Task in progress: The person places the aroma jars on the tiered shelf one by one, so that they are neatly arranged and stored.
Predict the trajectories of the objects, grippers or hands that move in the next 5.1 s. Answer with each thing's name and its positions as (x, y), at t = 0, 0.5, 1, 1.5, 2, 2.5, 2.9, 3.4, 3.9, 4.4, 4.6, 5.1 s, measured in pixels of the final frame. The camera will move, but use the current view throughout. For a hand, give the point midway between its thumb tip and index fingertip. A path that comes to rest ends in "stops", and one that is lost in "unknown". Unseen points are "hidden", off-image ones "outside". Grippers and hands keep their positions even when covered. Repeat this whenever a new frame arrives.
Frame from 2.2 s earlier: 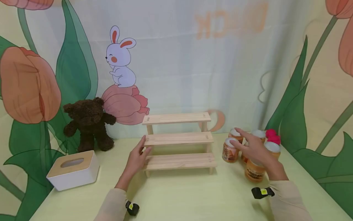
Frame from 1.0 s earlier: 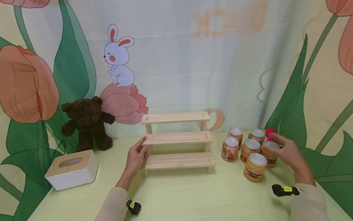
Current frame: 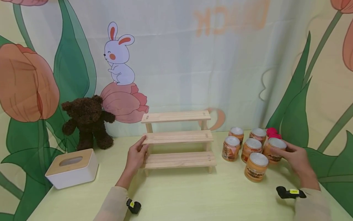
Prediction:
orange aroma jar with black lettering: (275, 150) (274, 137) (235, 138) (215, 145) (192, 142) (175, 129) (170, 118) (166, 113) (163, 110) (161, 108) stops
right hand: (268, 141) (266, 129) (229, 131) (209, 137) (187, 134) (171, 121) (166, 111) (163, 107) (164, 103) (163, 102) (163, 102) (171, 106)

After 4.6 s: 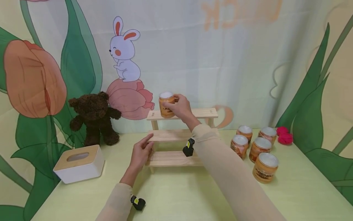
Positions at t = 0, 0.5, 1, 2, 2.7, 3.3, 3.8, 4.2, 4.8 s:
orange aroma jar with black lettering: (265, 168) (265, 168) (265, 168) (265, 168) (266, 168) (266, 167) (267, 164) (252, 157) (217, 156)
right hand: (169, 100) (177, 104) (203, 122) (253, 140) (260, 155) (260, 157) (259, 154) (245, 148) (213, 146)

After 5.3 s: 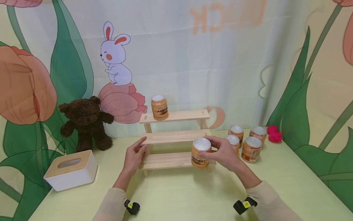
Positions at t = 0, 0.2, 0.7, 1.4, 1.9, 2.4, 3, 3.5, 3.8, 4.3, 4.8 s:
orange aroma jar with black lettering: (201, 153) (197, 145) (191, 127) (189, 113) (187, 108) stops
right hand: (198, 143) (194, 137) (187, 119) (185, 106) (184, 101) (185, 100) (185, 99) (195, 106) (201, 113) (216, 125) (251, 126)

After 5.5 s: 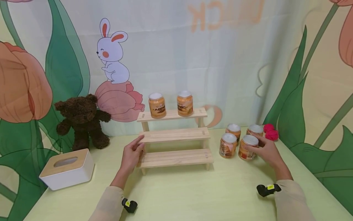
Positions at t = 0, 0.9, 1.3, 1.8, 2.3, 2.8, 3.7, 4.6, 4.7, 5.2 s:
orange aroma jar with red-patched label: (248, 148) (253, 140) (248, 136) (223, 139) (206, 146) (183, 148) (165, 134) (159, 129) stops
right hand: (242, 137) (247, 132) (242, 127) (218, 130) (200, 137) (179, 140) (162, 127) (157, 122) (157, 122) (164, 123)

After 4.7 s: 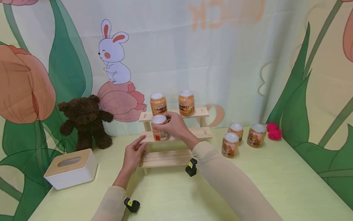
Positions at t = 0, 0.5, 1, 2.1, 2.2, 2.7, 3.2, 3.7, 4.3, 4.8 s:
right hand: (158, 121) (166, 123) (178, 126) (230, 120) (234, 120) (250, 123) (251, 125) (249, 127) (252, 126) (251, 121)

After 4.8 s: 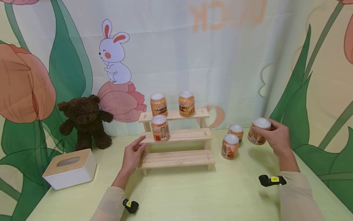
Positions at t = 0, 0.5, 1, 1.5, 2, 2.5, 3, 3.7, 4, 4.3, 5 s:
orange aroma jar with brown picture label: (259, 131) (247, 129) (226, 135) (206, 141) (192, 137) (185, 132) (184, 128) stops
right hand: (252, 122) (238, 120) (218, 126) (199, 131) (186, 127) (180, 124) (180, 121) (180, 118) (182, 118) (187, 120) (200, 128)

